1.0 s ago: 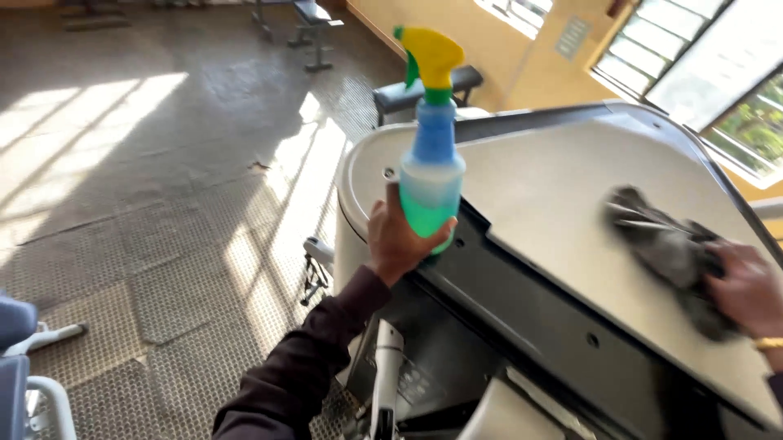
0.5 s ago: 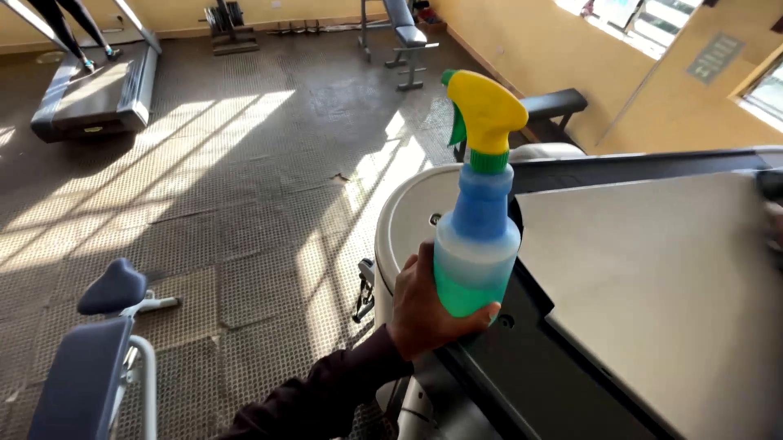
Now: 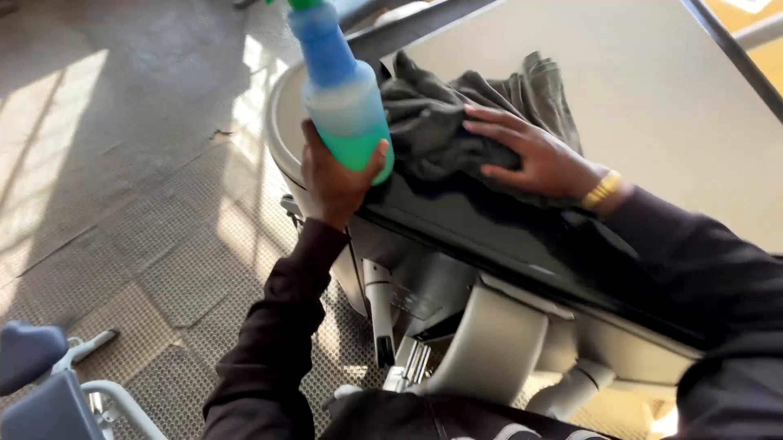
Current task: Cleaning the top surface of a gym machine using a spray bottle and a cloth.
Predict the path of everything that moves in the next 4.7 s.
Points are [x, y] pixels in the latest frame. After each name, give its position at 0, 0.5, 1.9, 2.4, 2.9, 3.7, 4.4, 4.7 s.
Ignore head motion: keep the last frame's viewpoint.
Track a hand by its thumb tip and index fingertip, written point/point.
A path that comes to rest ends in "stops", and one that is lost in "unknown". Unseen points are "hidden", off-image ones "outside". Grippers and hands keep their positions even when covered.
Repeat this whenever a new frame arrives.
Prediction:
spray bottle with green liquid: [338, 92] [353, 93] [354, 90] [335, 90] [320, 112] [328, 112] [291, 100] [304, 92]
gray cleaning cloth: [471, 122] outside [574, 284] [755, 223] [590, 67] [635, 29] [409, 117] [453, 177]
left hand: [383, 144]/[319, 121] [386, 145]/[319, 111] [388, 145]/[315, 110] [384, 150]/[307, 113] [379, 170]/[300, 128] [382, 170]/[309, 134] [344, 152]/[275, 118] [353, 137]/[277, 115]
right hand: [485, 170]/[468, 125] outside [653, 314]/[655, 294] [710, 181]/[726, 140] [548, 48]/[574, 13] [617, 18]/outside [385, 176]/[375, 140] [471, 258]/[455, 224]

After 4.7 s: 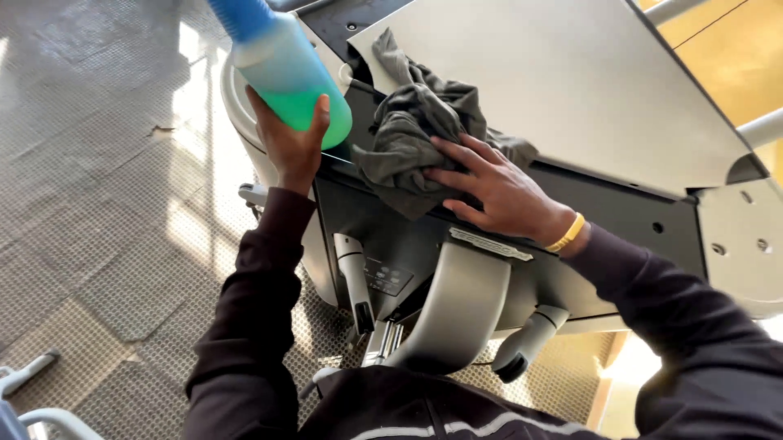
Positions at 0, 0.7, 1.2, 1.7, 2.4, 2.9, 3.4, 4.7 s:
spray bottle with green liquid: [274, 55] [292, 51] [295, 50] [282, 53] [296, 48] [290, 43] [294, 39] [310, 40]
gray cleaning cloth: [422, 137] [440, 164] stops
left hand: [326, 100]/[247, 80] [338, 107]/[275, 76] [343, 106]/[279, 79] [326, 103]/[253, 78] [339, 99]/[267, 68] [337, 98]/[271, 67] [338, 95]/[266, 60] [355, 103]/[296, 69]
right hand: [445, 205]/[428, 175] [701, 168]/[718, 166] [705, 179]/[715, 184] [726, 187]/[717, 190] [693, 184]/[701, 178] [750, 157]/[751, 155] [688, 97]/[706, 111] [689, 160]/[699, 125]

